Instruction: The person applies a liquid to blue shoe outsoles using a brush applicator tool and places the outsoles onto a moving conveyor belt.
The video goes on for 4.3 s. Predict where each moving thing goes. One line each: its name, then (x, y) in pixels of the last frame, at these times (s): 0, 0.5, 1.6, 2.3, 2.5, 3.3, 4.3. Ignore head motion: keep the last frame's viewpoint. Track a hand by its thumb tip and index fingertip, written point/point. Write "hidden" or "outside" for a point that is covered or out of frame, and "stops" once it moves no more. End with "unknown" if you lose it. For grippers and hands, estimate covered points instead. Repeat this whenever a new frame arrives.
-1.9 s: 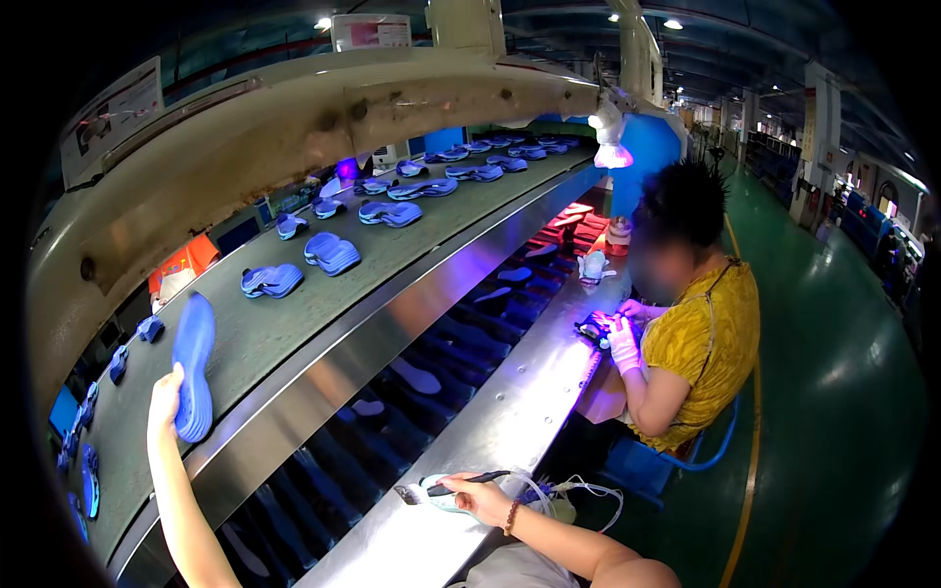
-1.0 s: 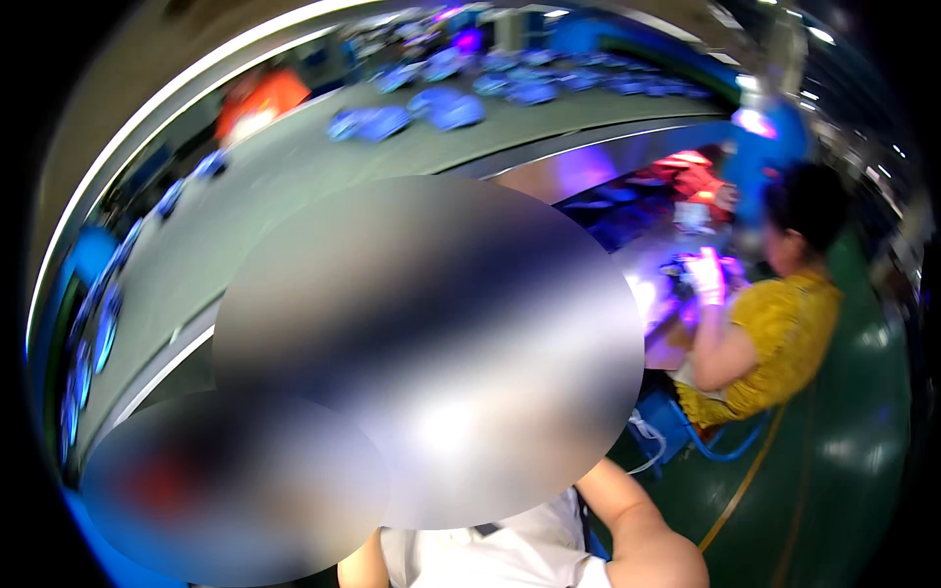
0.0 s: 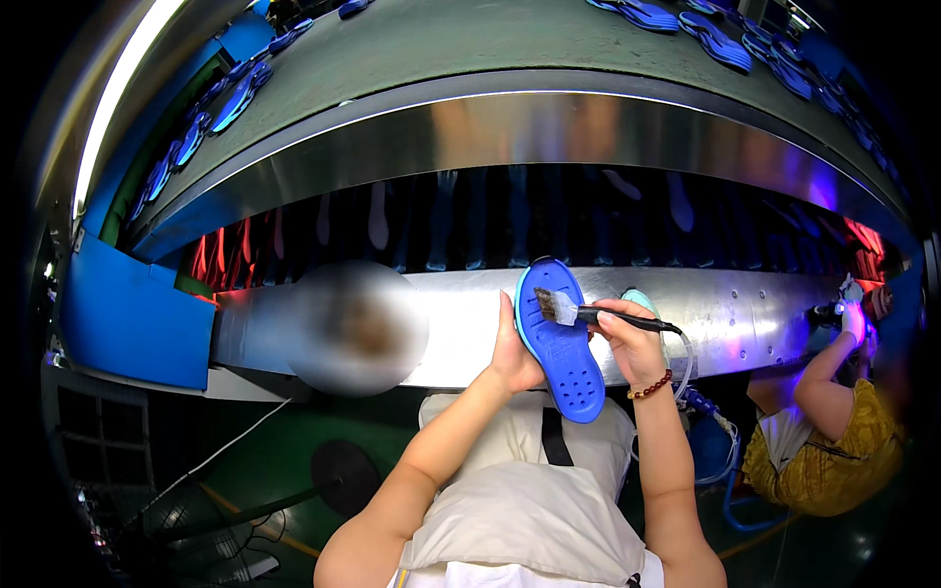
black-handled brush applicator: (600, 315) (568, 359) (607, 372) (600, 340) (610, 355) (630, 374) (612, 340)
blue shoe outsole: (559, 338) (525, 308) (511, 286) (555, 261) (568, 266) (563, 343) (540, 319)
left hand: (499, 292)/(574, 295) (468, 283)/(532, 274) (435, 257)/(528, 240) (483, 281)/(560, 269) (502, 273)/(558, 277) (535, 310)/(552, 331) (480, 271)/(558, 265)
right hand: (603, 318)/(597, 302) (556, 355)/(553, 341) (597, 389)/(587, 370) (600, 346)/(589, 332) (601, 366)/(591, 351) (624, 392)/(611, 374) (600, 349)/(599, 333)

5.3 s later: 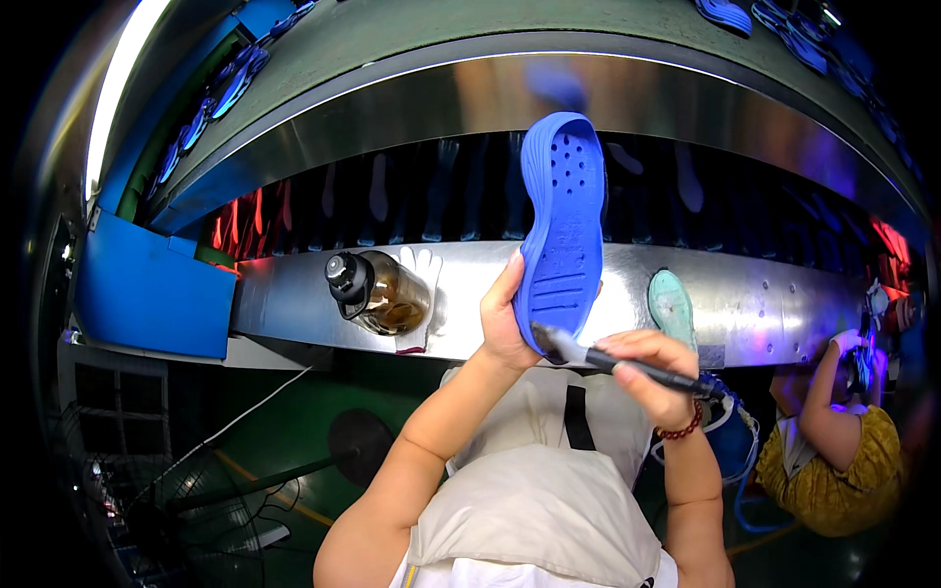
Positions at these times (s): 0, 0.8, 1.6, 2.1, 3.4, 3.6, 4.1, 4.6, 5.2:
black-handled brush applicator: (617, 365) (642, 377) (670, 356) (632, 327) (645, 240) (618, 287) (689, 296) (670, 302) (683, 315)
blue shoe outsole: (562, 235) (605, 261) (580, 316) (593, 289) (566, 268) (554, 266) (291, 45) (252, 78) (252, 78)
left hand: (510, 251)/(568, 234) (552, 237)/(602, 255) (563, 282)/(582, 298) (563, 257)/(590, 273) (543, 253)/(571, 260) (529, 253)/(561, 259) (233, 94)/(271, 34) outside/(350, 14) (626, 2)/outside
right hand: (616, 367)/(612, 354) (625, 393)/(620, 374) (659, 368)/(645, 350) (615, 334)/(609, 327) (638, 227)/(633, 229) (596, 278)/(594, 271) (720, 287)/(705, 294) (701, 294)/(687, 299) (707, 312)/(693, 313)

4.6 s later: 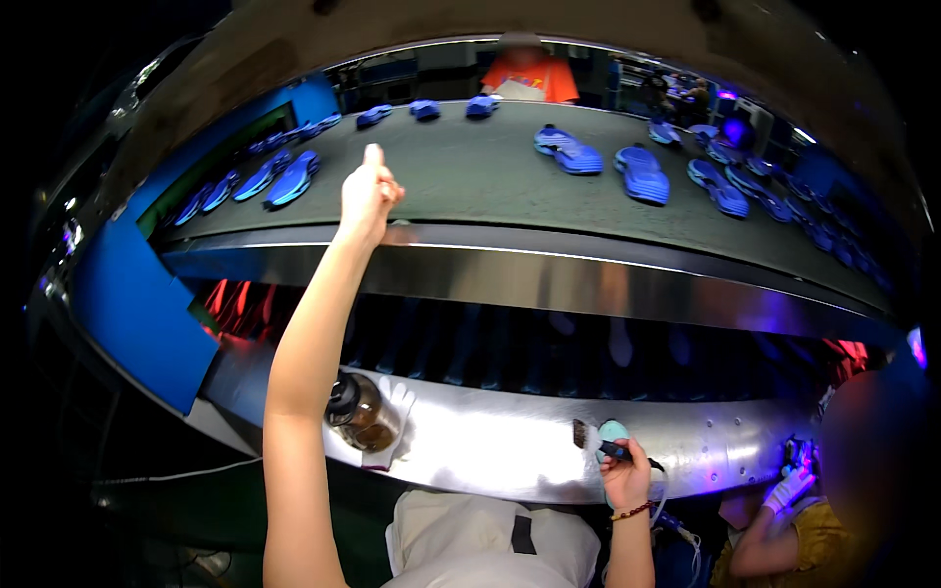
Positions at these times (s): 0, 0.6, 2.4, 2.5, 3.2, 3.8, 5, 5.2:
black-handled brush applicator: (607, 447) (621, 457) (611, 433) (610, 432) (574, 483) (594, 470) (603, 489) (602, 460)
blue shoe outsole: (569, 150) (573, 159) (557, 436) (555, 437) (528, 429) (546, 427) (540, 395) (558, 388)
left hand: (379, 148)/(393, 176) (599, 194)/(573, 158) (520, 402)/(577, 424) (520, 404)/(578, 425) (497, 399)/(553, 415) (500, 390)/(572, 408) (484, 365)/(570, 377) (514, 378)/(577, 380)
right hand: (635, 439)/(622, 443) (643, 453)/(629, 455) (611, 437)/(608, 425) (610, 435)/(607, 423) (566, 485)/(563, 473) (585, 475)/(584, 460) (599, 490)/(596, 476) (612, 459)/(606, 449)

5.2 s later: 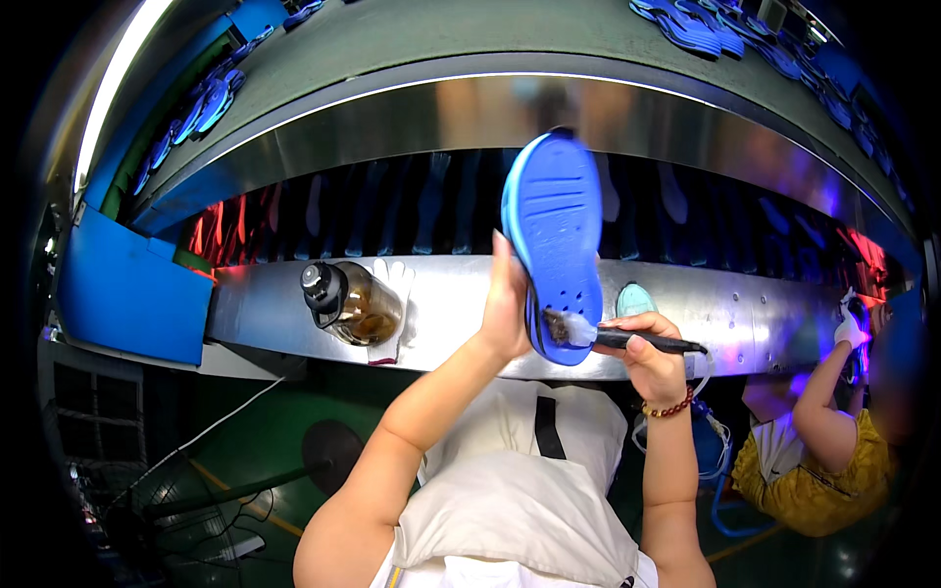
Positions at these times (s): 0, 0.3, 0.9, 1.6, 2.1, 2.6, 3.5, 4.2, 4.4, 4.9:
black-handled brush applicator: (617, 338) (622, 381) (647, 384) (620, 350) (594, 381) (592, 382) (611, 338) (624, 394) (626, 383) (626, 335)
blue shoe outsole: (556, 247) (604, 275) (574, 328) (519, 290) (520, 306) (518, 286) (552, 239) (581, 329) (574, 342) (570, 307)
left hand: (497, 238)/(579, 236) (552, 279)/(587, 288) (552, 301)/(571, 327) (448, 237)/(535, 245) (462, 255)/(537, 259) (450, 232)/(533, 234) (498, 244)/(552, 236) (562, 290)/(586, 311) (567, 303)/(581, 324) (538, 277)/(572, 296)
right hand: (630, 337)/(622, 324) (612, 384)/(604, 365) (635, 396)/(623, 377) (614, 368)/(608, 340) (581, 378)/(575, 363) (585, 391)/(576, 370) (596, 360)/(593, 339) (608, 397)/(597, 383) (623, 396)/(607, 384) (614, 348)/(605, 330)

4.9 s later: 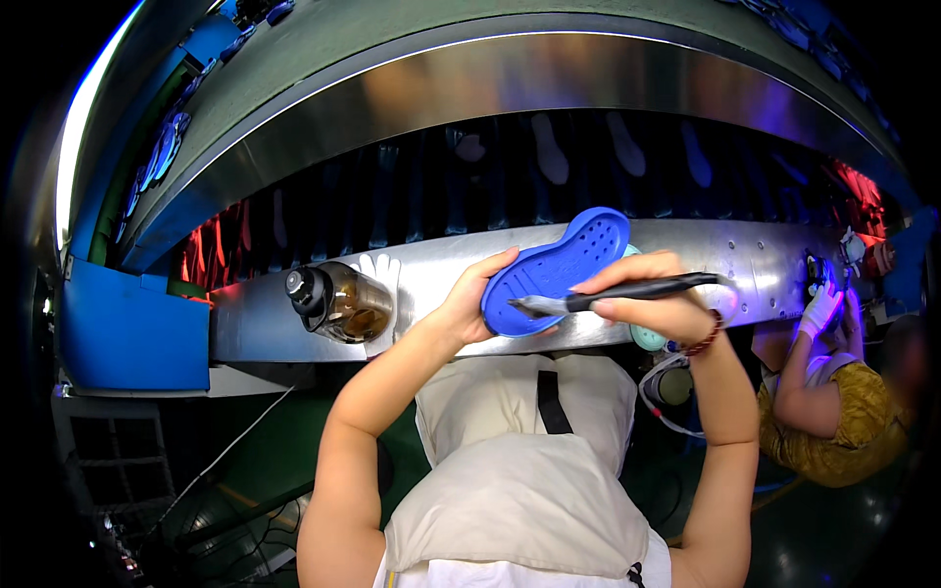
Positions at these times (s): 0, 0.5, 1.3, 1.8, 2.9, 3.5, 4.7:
black-handled brush applicator: (610, 295) (600, 272) (692, 267) (669, 263) (717, 255) (594, 247) (597, 300)
blue shoe outsole: (556, 273) (546, 262) outside outside stops
blue shoe outsole: outside outside outside outside (542, 286) (557, 295) (522, 265)
left hand: (515, 247)/(554, 261) (508, 242)/(546, 250) outside outside (490, 282)/(569, 274) (498, 266)/(572, 262) (442, 239)/(544, 229)
right hand: (599, 311)/(587, 293) (590, 265)/(595, 251) (708, 266)/(697, 259) (686, 261)/(675, 256) (731, 270)/(726, 247) (587, 250)/(582, 240) (586, 325)/(579, 306)

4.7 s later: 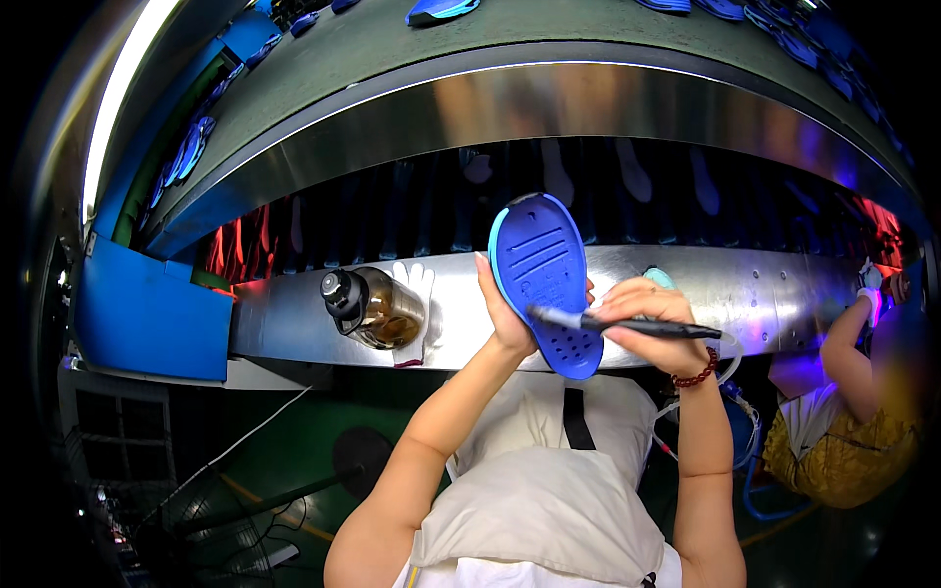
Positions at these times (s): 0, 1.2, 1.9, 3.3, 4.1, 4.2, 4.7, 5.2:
black-handled brush applicator: (617, 323) (630, 355) (656, 347) (639, 347) (630, 331) (633, 343) (646, 360) (666, 331)
blue shoe outsole: (545, 285) (590, 254) (585, 332) (534, 281) (567, 232) (566, 226) (620, 300) (604, 316)
left hand: (467, 255)/(568, 250) (534, 265)/(574, 266) (555, 303)/(579, 321) (463, 246)/(555, 232) (513, 244)/(568, 228) (512, 237)/(567, 223) (587, 264)/(617, 273) (591, 284)/(606, 296)
right hand: (606, 348)/(599, 328) (620, 360)/(609, 340) (647, 379)/(635, 360) (622, 360)/(616, 339) (625, 352)/(616, 333) (626, 343)/(617, 326) (639, 376)/(626, 362) (661, 352)/(648, 336)

